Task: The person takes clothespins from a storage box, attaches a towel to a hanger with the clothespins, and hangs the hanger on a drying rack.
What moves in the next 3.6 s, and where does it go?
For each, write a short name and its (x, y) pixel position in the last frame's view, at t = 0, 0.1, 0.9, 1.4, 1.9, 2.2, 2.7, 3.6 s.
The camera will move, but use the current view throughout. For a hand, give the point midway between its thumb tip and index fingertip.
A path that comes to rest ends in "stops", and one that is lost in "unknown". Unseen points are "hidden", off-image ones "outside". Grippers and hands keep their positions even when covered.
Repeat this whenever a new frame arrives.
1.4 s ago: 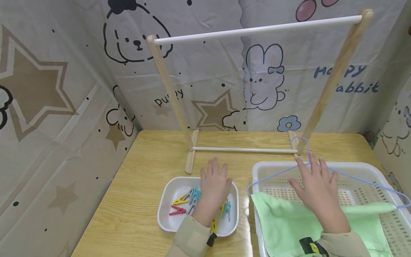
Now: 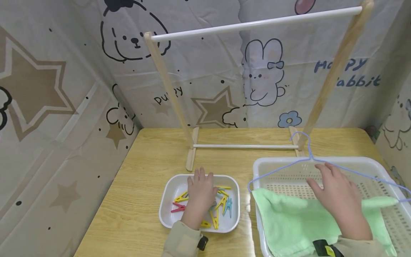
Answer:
left hand: (210, 179) (209, 180) (206, 190) (204, 195) (204, 199) (204, 200) (201, 202) (202, 203)
right hand: (302, 169) (304, 169) (316, 172) (321, 173) (328, 177) (334, 180) (346, 183) (358, 187)

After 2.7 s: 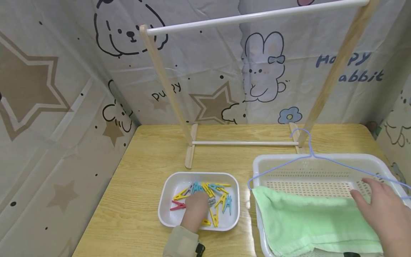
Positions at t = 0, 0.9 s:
right hand: (347, 181) (360, 184)

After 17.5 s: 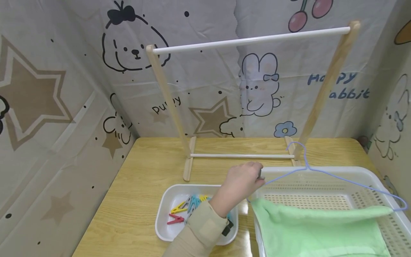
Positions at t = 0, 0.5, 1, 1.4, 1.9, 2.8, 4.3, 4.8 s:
blue wire hanger: (308, 169) (308, 169) (308, 169) (308, 169) (308, 169) (307, 170) (323, 169) (330, 168)

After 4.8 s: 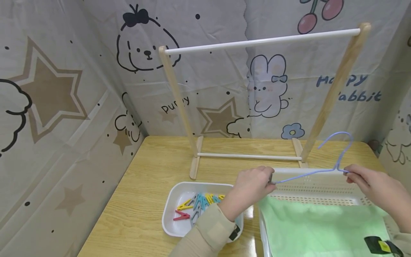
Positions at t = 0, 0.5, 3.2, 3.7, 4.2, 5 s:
blue wire hanger: (337, 169) (347, 165) (377, 154) (375, 156) (367, 161) (362, 167)
light green towel: (326, 229) (332, 222) (345, 204) (345, 203) (343, 201) (342, 200)
gray clothespin: (270, 179) (270, 179) (267, 168) (264, 167) stops
left hand: (267, 179) (268, 180) (264, 167) (262, 166) stops
right hand: (336, 173) (347, 166) unknown

